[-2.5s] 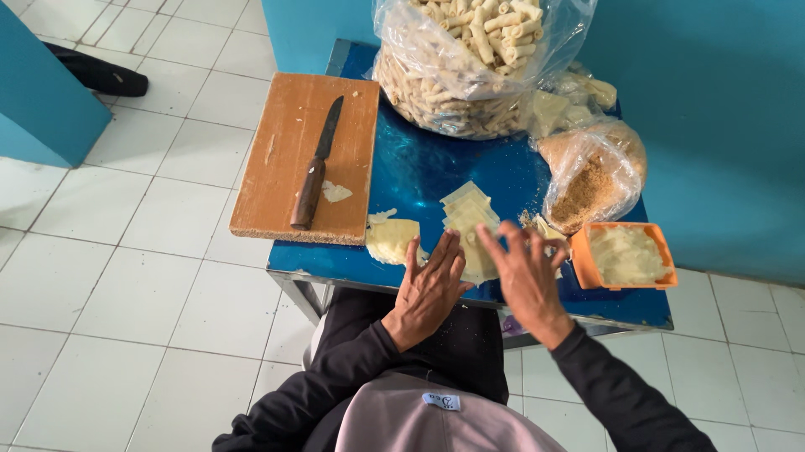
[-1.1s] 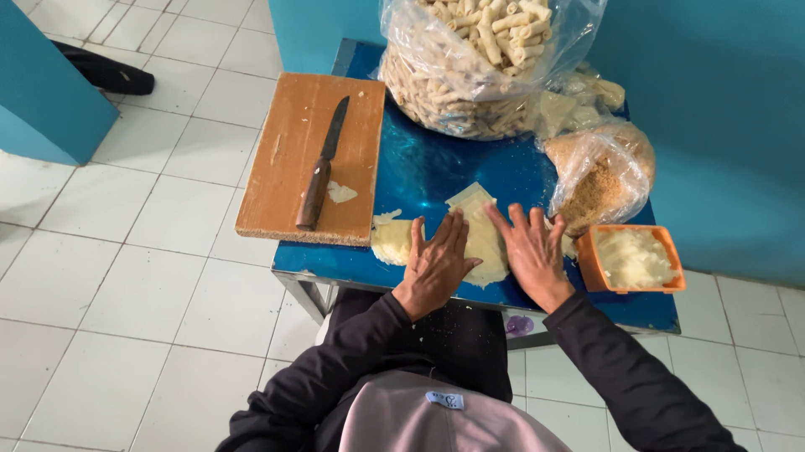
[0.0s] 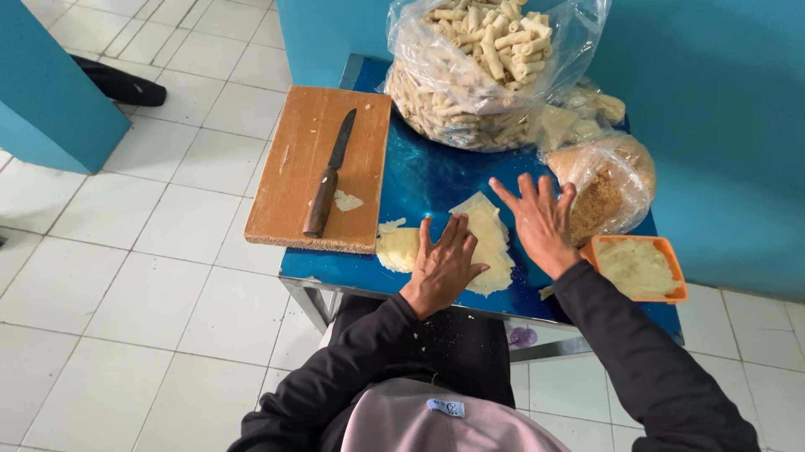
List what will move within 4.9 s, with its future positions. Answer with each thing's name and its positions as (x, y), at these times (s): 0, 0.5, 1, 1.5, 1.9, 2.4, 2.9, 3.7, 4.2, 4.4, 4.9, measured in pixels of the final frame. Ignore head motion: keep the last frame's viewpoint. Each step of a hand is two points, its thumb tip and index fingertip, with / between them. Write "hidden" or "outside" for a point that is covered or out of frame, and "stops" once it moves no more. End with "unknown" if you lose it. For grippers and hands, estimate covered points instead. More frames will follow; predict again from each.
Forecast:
left hand: (487, 265)/(468, 234) (485, 265)/(468, 236) (479, 260)/(466, 231) (464, 268)/(460, 237) (470, 273)/(459, 236) (473, 281)/(459, 240) (476, 274)/(464, 242) (457, 278)/(447, 262) (458, 274)/(455, 274) (465, 270)/(463, 265) (464, 286)/(467, 269)
right hand: (531, 209)/(489, 182) (522, 212)/(493, 183) (550, 253)/(519, 217) (618, 322)/(615, 273) (621, 335)/(633, 280) (559, 325)/(540, 276) (569, 228)/(564, 228) (579, 210)/(580, 223) (515, 243)/(518, 248) (471, 279)/(479, 275) (516, 307)/(491, 272)

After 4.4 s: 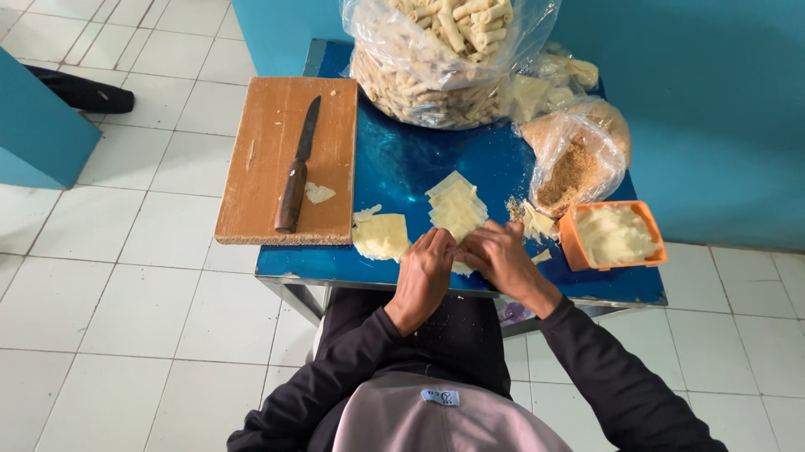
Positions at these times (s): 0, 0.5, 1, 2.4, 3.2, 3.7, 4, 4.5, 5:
pale yellow spring roll wrapper: (460, 255) (465, 254) (470, 250) (466, 245) (460, 247) (460, 245) (464, 240) (462, 218) (494, 190)
left hand: (450, 251)/(448, 246) (450, 267)/(452, 249) (442, 263)/(451, 250) (448, 247)/(454, 245) (454, 241)/(454, 242) (450, 244)/(454, 241) (447, 242)/(454, 235) (455, 265)/(458, 239) (461, 265)/(460, 240)
right hand: (458, 259)/(466, 255) (505, 283)/(477, 250) (508, 283)/(493, 263) (471, 250)/(472, 247) (464, 255)/(467, 250) (465, 252)/(471, 244) (484, 253)/(470, 229) (500, 223)/(466, 192) (497, 186)/(499, 151)

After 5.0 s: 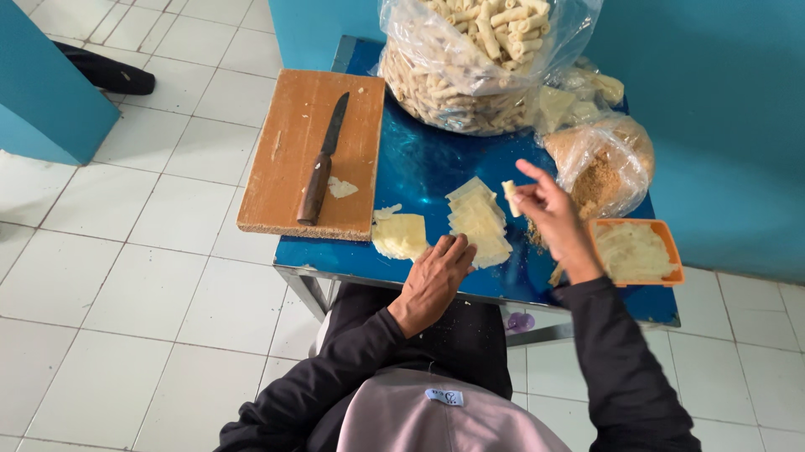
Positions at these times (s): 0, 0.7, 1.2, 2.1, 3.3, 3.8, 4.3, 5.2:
left hand: (472, 271)/(473, 246) (458, 254)/(452, 245) (449, 257)/(457, 246) (463, 264)/(470, 238) (474, 270)/(471, 251) (461, 240)/(469, 240) (471, 242)/(468, 240) (455, 239)/(466, 229)
right hand: (513, 195)/(517, 160) (601, 187)/(601, 192) (585, 192)/(587, 198) (525, 280)/(488, 252) (494, 250)/(494, 249) (487, 246)/(480, 242) (479, 250)/(483, 245) (479, 243)/(482, 240)

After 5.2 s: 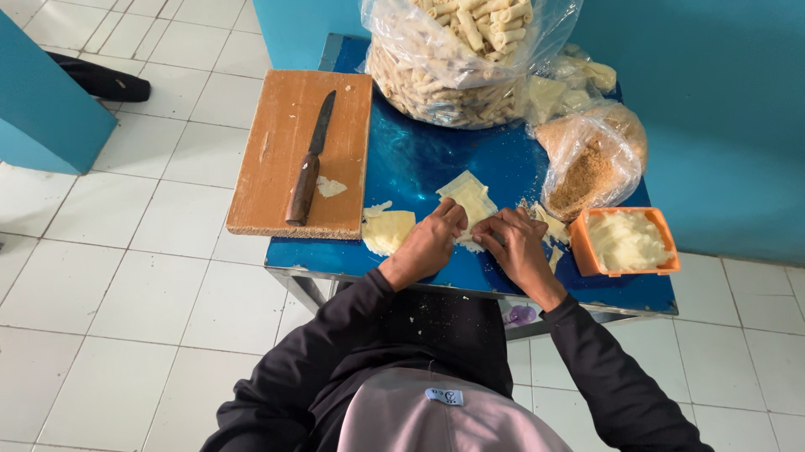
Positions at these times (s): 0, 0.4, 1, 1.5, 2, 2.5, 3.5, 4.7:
pale yellow spring roll wrapper: (469, 234) (471, 231) (472, 230) (473, 215) (510, 179) hidden hidden hidden
left hand: (451, 234)/(462, 224) (465, 232)/(464, 231) (459, 236)/(462, 226) (454, 260)/(465, 238) (453, 262)/(465, 237) (456, 242)/(445, 235) (447, 240)/(452, 231) (463, 237)/(466, 221)
right hand: (475, 238)/(478, 234) (474, 238)/(477, 231) (491, 249)/(481, 227) (499, 211)/(474, 180) (514, 183)/(523, 147) (601, 68)/(594, 80) (580, 181)/(579, 190) (511, 270)/(495, 241)

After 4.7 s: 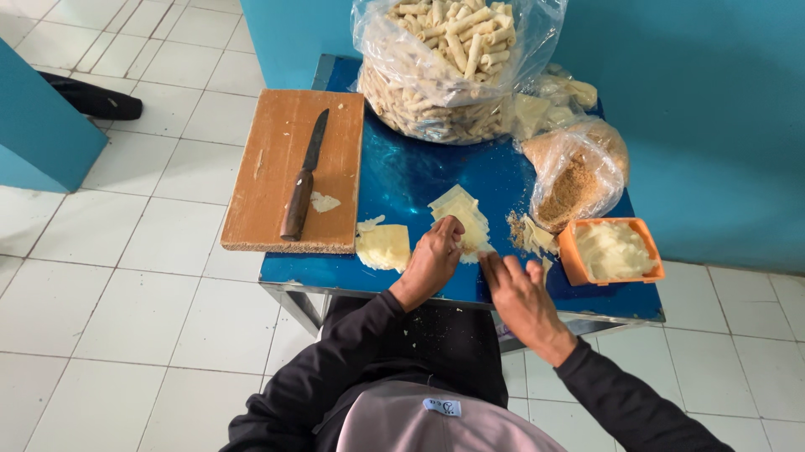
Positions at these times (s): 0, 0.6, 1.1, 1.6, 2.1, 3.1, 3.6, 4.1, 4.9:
pale yellow spring roll wrapper: (472, 241) (473, 241) (470, 243) (471, 237) (469, 237) (469, 215) (505, 190) hidden hidden
left hand: (455, 249)/(457, 234) (461, 260)/(464, 242) (465, 265)/(466, 243) (449, 241)/(459, 238) (459, 233)/(460, 234) (447, 263)/(458, 241) (449, 261)/(458, 239) (451, 259)/(458, 238) (439, 241)/(440, 226)
right hand: (503, 281)/(487, 253) (487, 249)/(489, 241) (484, 245)/(485, 244) (476, 245)/(473, 241) (474, 244)/(476, 239) (501, 223)/(474, 191) (509, 190)/(513, 162) (588, 40)/(581, 30) (570, 189)/(569, 201)

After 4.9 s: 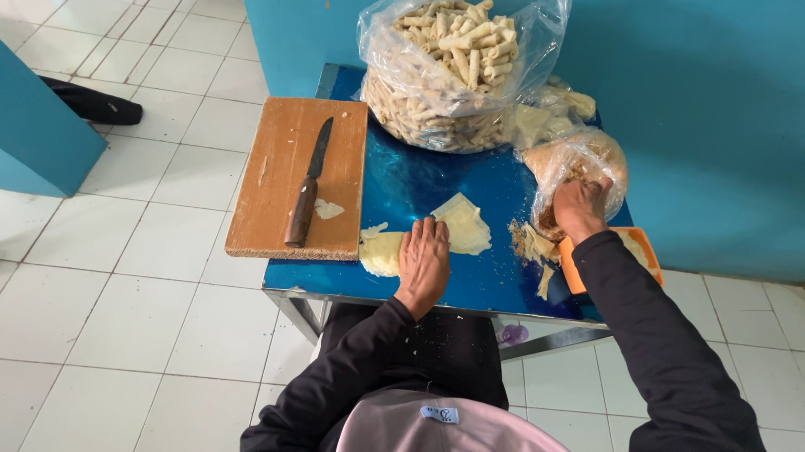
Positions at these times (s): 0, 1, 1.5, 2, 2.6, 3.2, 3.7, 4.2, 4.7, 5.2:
pale yellow spring roll wrapper: (467, 230) (464, 236) (469, 233) (464, 237) (462, 233) (464, 231) (463, 229) (462, 214) (485, 197) (476, 216)
left hand: (439, 248)/(441, 234) (453, 253)/(456, 233) (451, 243)/(456, 233) (450, 243)/(457, 235) (445, 235)/(454, 231) (455, 229)/(453, 227) (450, 231)/(456, 227) (444, 258)/(450, 242) stops
right hand: (568, 197)/(567, 209) (505, 263)/(470, 241) (498, 269)/(484, 249) (473, 248)/(469, 237) (468, 239)/(466, 235) (466, 235)/(469, 232) (464, 234)/(468, 227) (486, 217)/(466, 190) (486, 196)/(492, 164) (477, 217)/(477, 193)

